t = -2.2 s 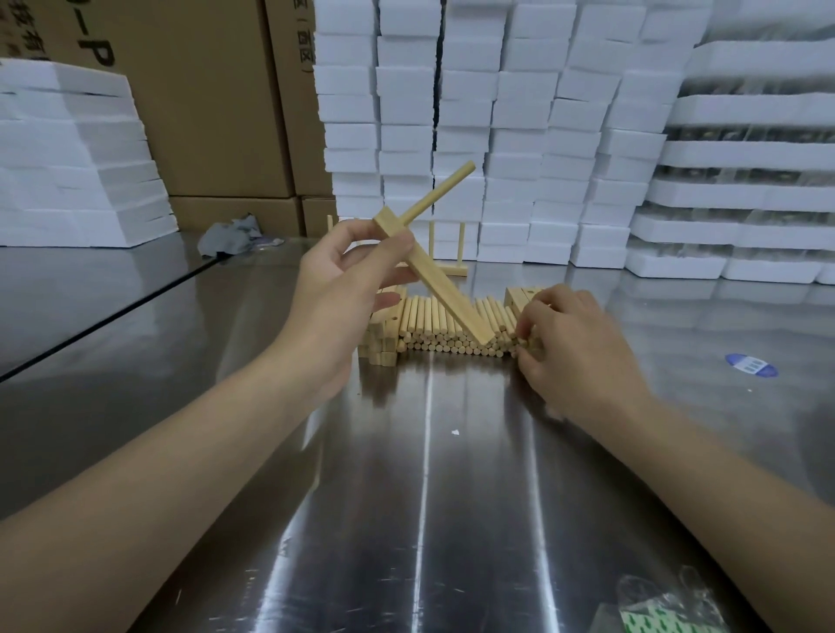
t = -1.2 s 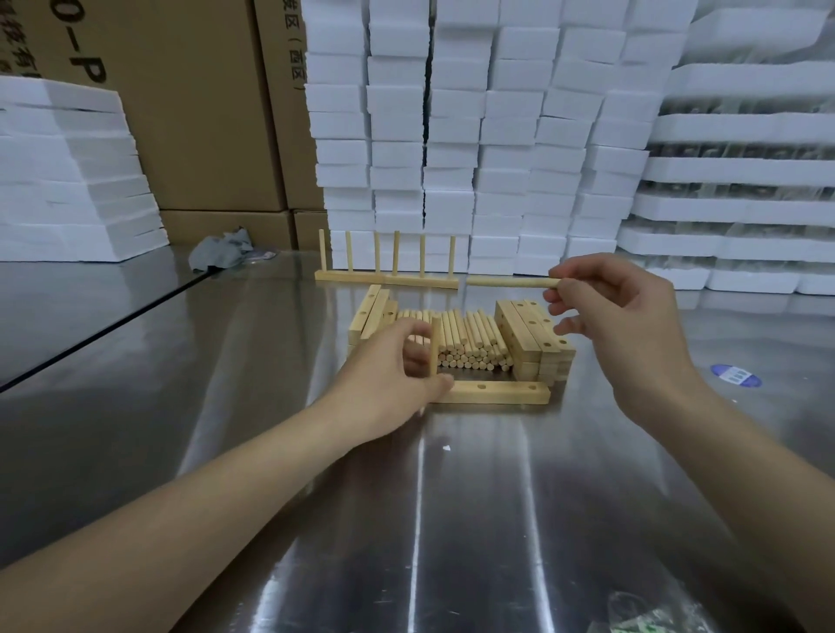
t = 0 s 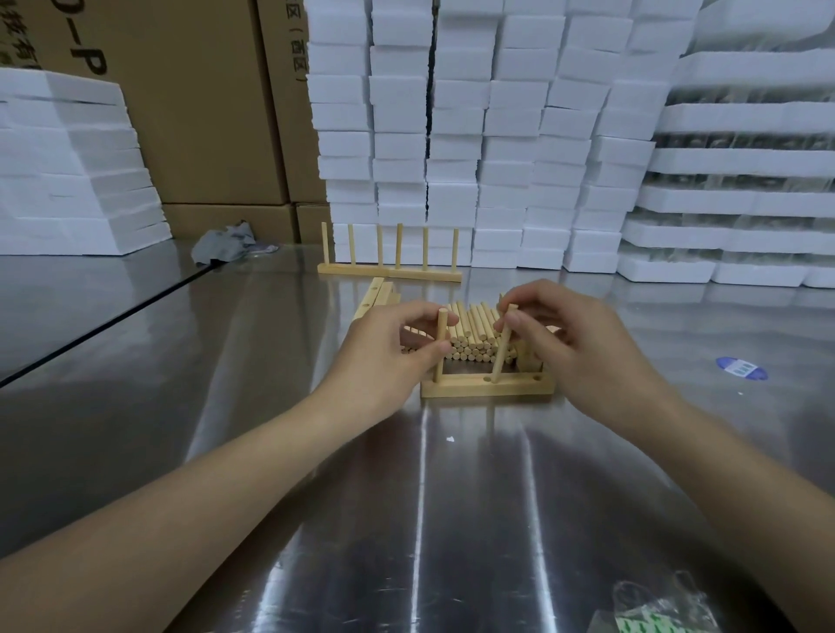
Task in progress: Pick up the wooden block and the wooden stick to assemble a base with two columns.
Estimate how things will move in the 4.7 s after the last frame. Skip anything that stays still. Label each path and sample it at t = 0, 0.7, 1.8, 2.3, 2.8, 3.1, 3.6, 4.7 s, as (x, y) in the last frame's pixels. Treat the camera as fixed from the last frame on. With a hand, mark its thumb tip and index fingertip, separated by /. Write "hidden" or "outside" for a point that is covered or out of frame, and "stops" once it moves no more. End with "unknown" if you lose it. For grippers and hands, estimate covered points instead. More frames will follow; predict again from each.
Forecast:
wooden block with an end peg: (487, 385) (486, 386) (488, 388) (479, 358) (443, 335) (446, 339) (427, 322) (406, 306)
wooden stick: (502, 345) (493, 342) (494, 348) (511, 321) (498, 339) (494, 345) (472, 344) (468, 336)
left hand: (443, 345)/(458, 318) (443, 342)/(460, 323) (448, 345)/(457, 326) (463, 359)/(459, 335) (450, 299)/(460, 287) (456, 302)/(470, 287) (445, 320)/(457, 313) (427, 298)/(435, 305)
right hand: (511, 316)/(502, 313) (500, 312)/(482, 307) (477, 339)/(506, 344) (513, 299)/(513, 310) (468, 340)/(479, 354) (476, 327)/(477, 376) (471, 327)/(484, 376) (481, 326)/(493, 379)

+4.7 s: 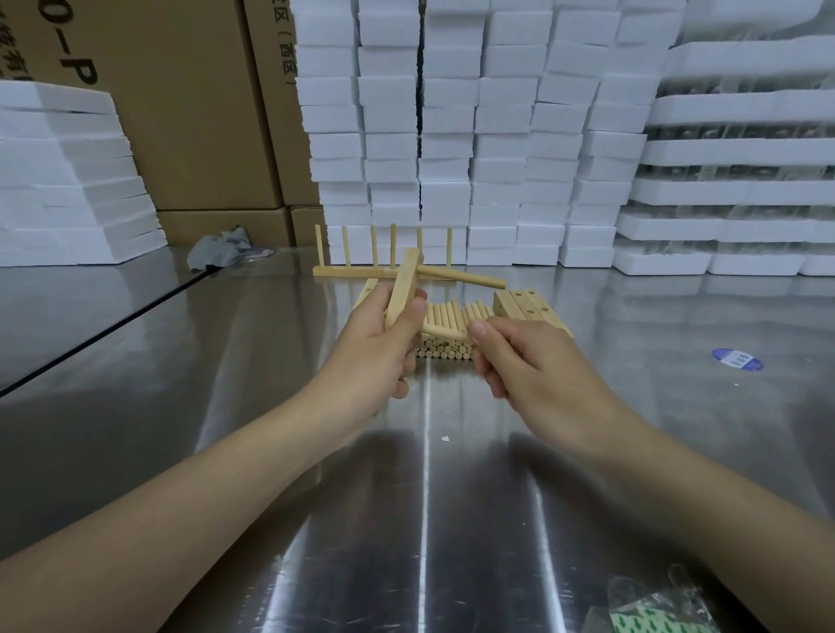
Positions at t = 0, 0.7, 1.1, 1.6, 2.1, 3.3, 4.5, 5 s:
wooden block with an end peg: (397, 307) (398, 303) (400, 305) (406, 307) (441, 344) (466, 396) (454, 402) (454, 402)
wooden stick: (459, 335) (459, 333) (461, 335) (465, 335) (496, 318) (468, 352) (456, 357) (456, 357)
left hand: (418, 298)/(427, 305) (420, 297)/(428, 303) (421, 300)/(429, 304) (426, 298)/(435, 306) (461, 339)/(455, 323) (452, 399)/(451, 363) (435, 295)/(434, 271) (428, 299)/(426, 279)
right hand: (472, 324)/(486, 377) (465, 330)/(481, 369) (461, 341)/(481, 371) (465, 327)/(481, 370) (492, 294)/(502, 338) (496, 355)/(494, 327) (529, 275)/(518, 265) (515, 286)/(514, 270)

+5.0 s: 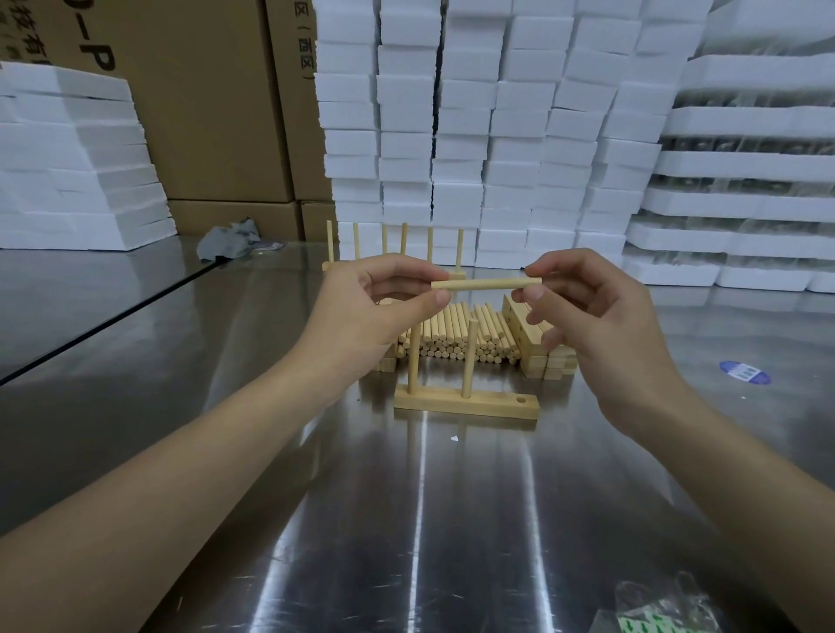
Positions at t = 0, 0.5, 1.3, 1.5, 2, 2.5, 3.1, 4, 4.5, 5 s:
wooden block with an end peg: (466, 403) (466, 403) (469, 403) (469, 404) (469, 403) (467, 340) (415, 319) (421, 289) (450, 310) (478, 339)
wooden stick: (470, 358) (470, 358) (471, 360) (471, 361) (471, 358) (494, 294) (472, 305) (486, 297) (499, 267) (514, 294)
wooden stick: (485, 283) (526, 316) (526, 365) (525, 366) (532, 363) (539, 331) (472, 362) (479, 361) (527, 323) (563, 331)
left hand: (444, 300)/(443, 280) (467, 336)/(464, 310) (470, 353)/(485, 321) (469, 354)/(487, 321) (465, 350)/(483, 316) (465, 320)/(428, 212) (404, 283)/(432, 334) (424, 260)/(442, 307) (465, 301)/(469, 309) (488, 329)/(489, 333)
right hand: (531, 290)/(531, 275) (559, 271)/(552, 291) (525, 319)/(531, 340) (521, 322)/(525, 340) (516, 332)/(546, 345) (553, 283)/(555, 309) (445, 367)/(452, 375) (450, 350)/(463, 383) (537, 273)/(533, 287) (536, 268)/(530, 269)

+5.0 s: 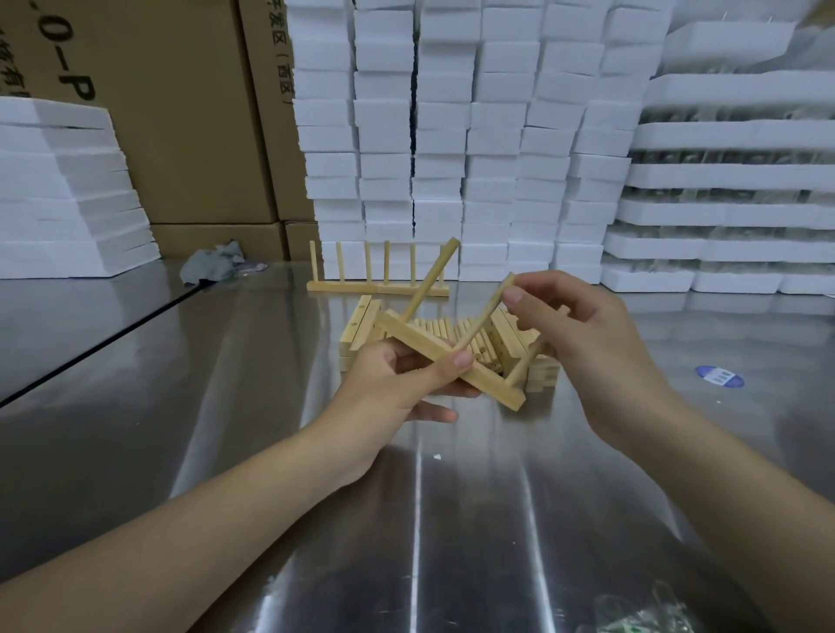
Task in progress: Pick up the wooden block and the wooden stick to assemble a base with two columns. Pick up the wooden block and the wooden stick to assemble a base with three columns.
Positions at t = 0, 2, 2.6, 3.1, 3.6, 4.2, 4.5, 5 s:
wooden block with an end peg: (451, 359) hidden hidden (455, 287) stops
wooden stick: (485, 313) hidden hidden (456, 262) stops
wooden stick: (535, 347) hidden hidden (484, 263) stops

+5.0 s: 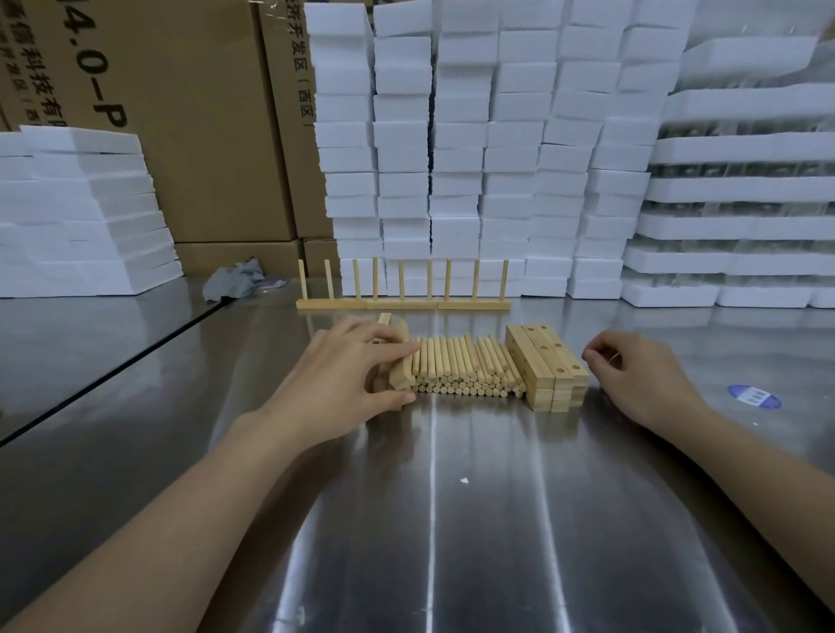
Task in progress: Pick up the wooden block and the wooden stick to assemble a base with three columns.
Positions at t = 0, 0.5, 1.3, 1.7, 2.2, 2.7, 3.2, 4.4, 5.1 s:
wooden block with holes: (398, 350) (441, 314) (475, 308) (474, 398) (464, 421) stops
wooden stick: hidden hidden hidden hidden hidden hidden hidden (479, 339) (480, 367)
left hand: (415, 391)/(420, 336) (421, 315)/(420, 289) (424, 315)/(422, 286) (443, 413)/(431, 395) (388, 323)/(397, 327) (412, 347)/(417, 351) (412, 345)/(418, 350) (449, 366)/(446, 359) (461, 417)/(453, 397)
right hand: (591, 352)/(585, 362) (602, 321)/(596, 329) (529, 325)/(529, 307) (517, 404)/(513, 393) (533, 360)/(526, 358) (498, 375)/(499, 351) (506, 382)/(507, 377) (517, 319)/(523, 304) (487, 347)/(479, 350)

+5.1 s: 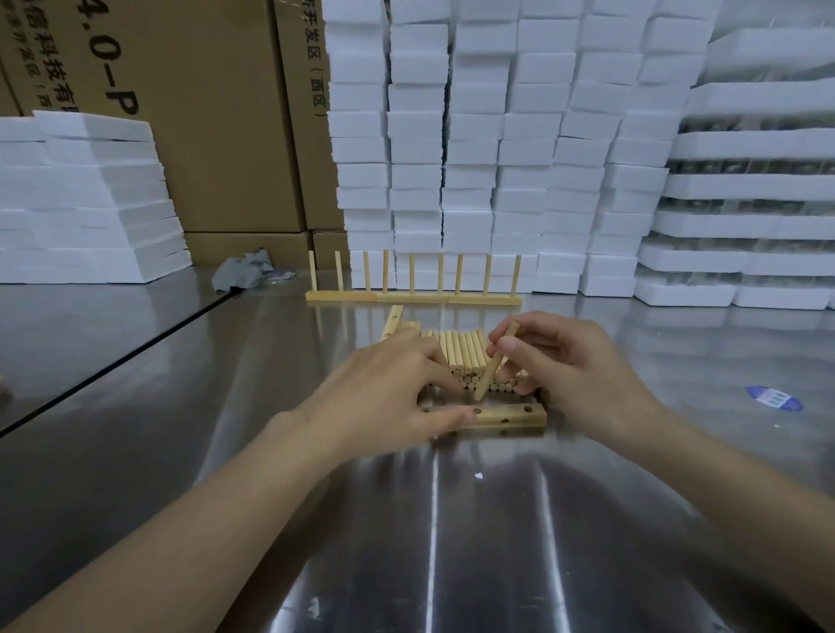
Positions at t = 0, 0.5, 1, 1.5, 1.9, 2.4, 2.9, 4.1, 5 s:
wooden block with holes: (480, 416) (490, 424) (490, 424) (493, 428) (497, 428) (505, 407) (481, 356) (435, 385) (457, 400)
wooden stick: (496, 362) (492, 376) (491, 379) (489, 383) (492, 386) (514, 353) (527, 313) (479, 372) (483, 396)
left hand: (476, 411)/(467, 391) (470, 421)/(480, 401) (472, 420)/(480, 400) (470, 419)/(482, 400) (473, 422)/(484, 406) (476, 388)/(479, 371) (463, 314)/(462, 309) (437, 311)/(462, 350) (459, 317)/(505, 367)
right hand: (504, 341)/(495, 344) (492, 360)/(487, 366) (487, 364)/(483, 365) (475, 372)/(486, 373) (475, 388)/(482, 388) (501, 342)/(504, 354) (527, 297)/(518, 304) (469, 367)/(481, 397) (486, 409)/(485, 425)

